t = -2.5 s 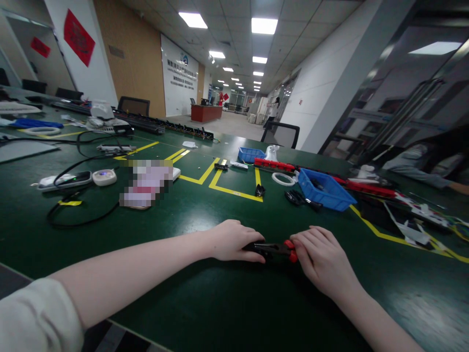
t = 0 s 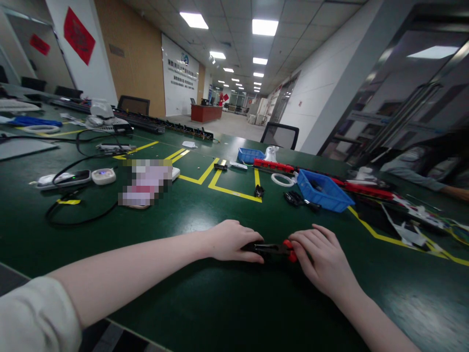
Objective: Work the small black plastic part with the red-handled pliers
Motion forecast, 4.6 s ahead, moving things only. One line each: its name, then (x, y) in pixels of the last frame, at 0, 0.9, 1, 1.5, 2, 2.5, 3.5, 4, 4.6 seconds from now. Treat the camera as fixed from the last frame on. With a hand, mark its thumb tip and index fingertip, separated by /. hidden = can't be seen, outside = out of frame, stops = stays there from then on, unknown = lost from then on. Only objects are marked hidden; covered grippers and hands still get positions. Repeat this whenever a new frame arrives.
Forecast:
red-handled pliers: (284, 250) (282, 252) (282, 252) (281, 251) (282, 252) (282, 250) (285, 260) (299, 267) (306, 253)
left hand: (263, 264)/(261, 244) (264, 264)/(261, 245) (263, 264)/(261, 245) (264, 264)/(261, 245) (263, 266)/(262, 246) (260, 268)/(262, 245) (261, 266)/(266, 245) (253, 253)/(270, 244) (243, 240)/(267, 240)
right hand: (293, 244)/(289, 242) (292, 243)/(287, 246) (292, 243)/(288, 246) (291, 244)/(286, 245) (291, 244)/(286, 242) (290, 247)/(285, 240) (297, 253)/(286, 246) (303, 249)/(307, 258) (312, 242)/(315, 247)

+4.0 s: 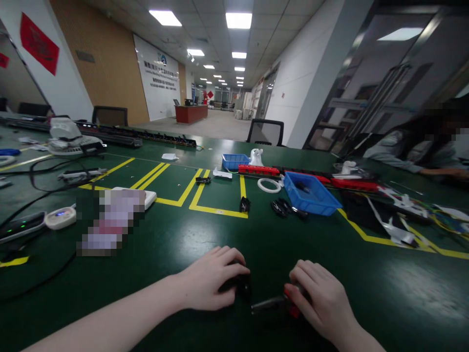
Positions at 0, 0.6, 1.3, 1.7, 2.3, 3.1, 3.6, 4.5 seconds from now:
red-handled pliers: (284, 302) (291, 283) (290, 283) (288, 281) (291, 280) (281, 278) (279, 283) (275, 284)
small black plastic part: (240, 286) (238, 283) (236, 282) (234, 287) (236, 296) (239, 291) (237, 283) (236, 286)
left hand: (234, 292)/(253, 276) (224, 274)/(250, 271) (221, 271)/(249, 265) (240, 311)/(249, 256) (246, 332)/(249, 289) (244, 319)/(248, 285) (243, 310)/(243, 268) (245, 313)/(245, 277)
right hand: (287, 280)/(293, 288) (297, 270)/(301, 273) (301, 280)/(298, 270) (301, 302)/(295, 258) (303, 295)/(297, 262) (291, 292)/(293, 266) (287, 295)/(287, 266) (283, 297)/(284, 271)

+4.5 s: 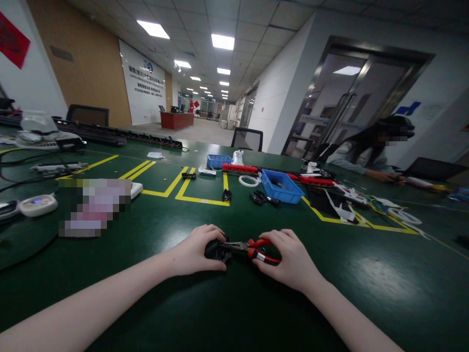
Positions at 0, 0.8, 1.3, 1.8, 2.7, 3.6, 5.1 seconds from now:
left hand: (226, 270)/(227, 245) (227, 266)/(228, 235) (226, 275)/(230, 237) (225, 277)/(231, 238) (224, 283)/(230, 236) (220, 264)/(223, 244) (220, 261)/(219, 245)

